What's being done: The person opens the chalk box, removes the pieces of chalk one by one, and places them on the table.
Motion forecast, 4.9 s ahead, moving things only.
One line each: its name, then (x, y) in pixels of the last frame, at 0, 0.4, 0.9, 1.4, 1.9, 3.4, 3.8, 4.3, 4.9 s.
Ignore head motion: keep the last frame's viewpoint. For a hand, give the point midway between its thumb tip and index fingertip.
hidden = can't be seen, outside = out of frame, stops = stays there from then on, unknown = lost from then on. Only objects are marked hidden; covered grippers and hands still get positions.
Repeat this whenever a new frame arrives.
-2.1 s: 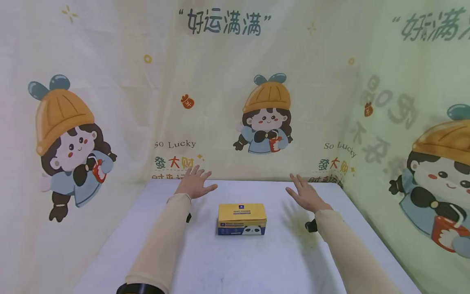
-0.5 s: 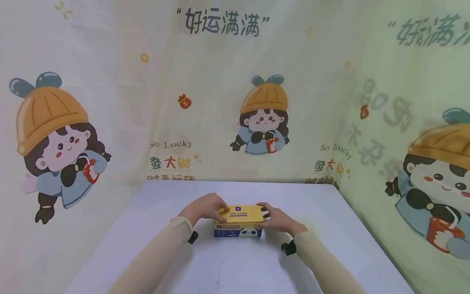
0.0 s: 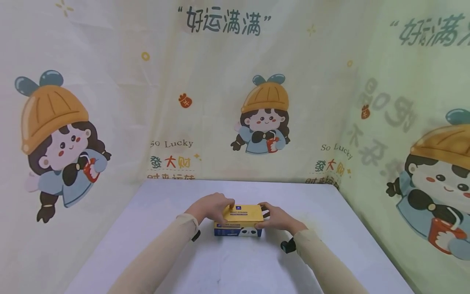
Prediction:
left hand: (230, 220) (228, 221) (228, 219) (223, 204) (221, 196) (233, 212) (220, 208) (217, 214) (231, 210)
right hand: (255, 219) (255, 219) (255, 218) (256, 219) (257, 218) (261, 211) (265, 215) (263, 217) (256, 221)

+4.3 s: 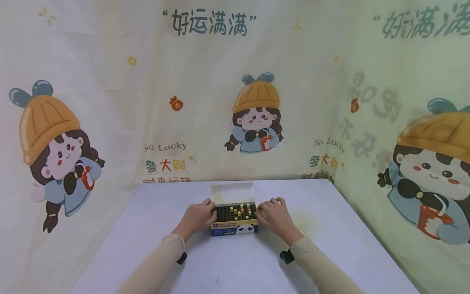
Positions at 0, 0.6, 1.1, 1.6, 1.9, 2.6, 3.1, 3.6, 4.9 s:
left hand: (212, 214) (226, 210) stops
right hand: (258, 215) (252, 219) (248, 218) (249, 215) (249, 214) (248, 214) (249, 214) (248, 213) (257, 201)

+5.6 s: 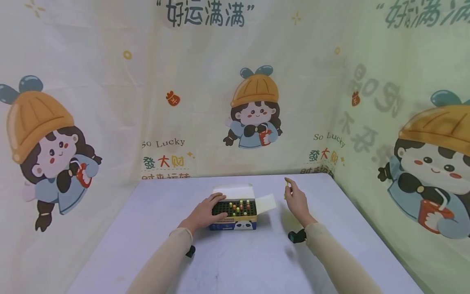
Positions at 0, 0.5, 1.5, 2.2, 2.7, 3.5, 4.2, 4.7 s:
yellow chalk stick: (289, 186) (294, 201) (296, 210) stops
right hand: (287, 184) (290, 195) (301, 209) (298, 202) (276, 181) (251, 197) (247, 210) (246, 206)

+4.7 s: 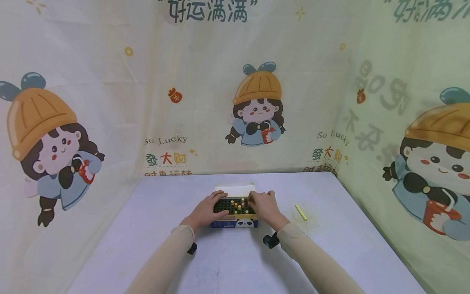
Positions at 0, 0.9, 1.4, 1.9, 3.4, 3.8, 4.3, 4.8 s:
red chalk stick: (250, 202) (249, 201) (253, 198) (260, 192) (286, 204) (290, 208) (296, 209) (296, 209)
right hand: (248, 205) (249, 208) (250, 201) (259, 196) (288, 208) (294, 214) (299, 214) (297, 206)

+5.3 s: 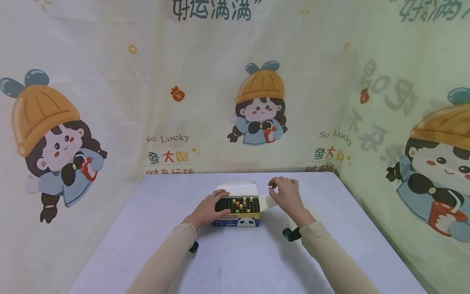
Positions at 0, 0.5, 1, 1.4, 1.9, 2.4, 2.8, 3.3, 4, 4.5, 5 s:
yellow-green chalk stick: (248, 210) (247, 209) (247, 209) (247, 208) (247, 205) (246, 205) (247, 204) (248, 202) (256, 195) (262, 195) (268, 196)
right hand: (271, 189) (247, 212) (247, 214) (246, 212) (245, 208) (246, 213) (246, 206) (246, 204) (256, 199) (261, 198) (268, 199)

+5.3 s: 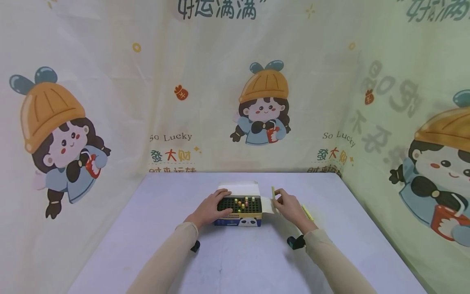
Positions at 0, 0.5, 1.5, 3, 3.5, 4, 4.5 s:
yellow-green chalk stick: (274, 197) (281, 199) (289, 210) (297, 210) (297, 210) (295, 212) hidden
right hand: (274, 200) (282, 202) (295, 210) (304, 211) (303, 210) (296, 200) (272, 185)

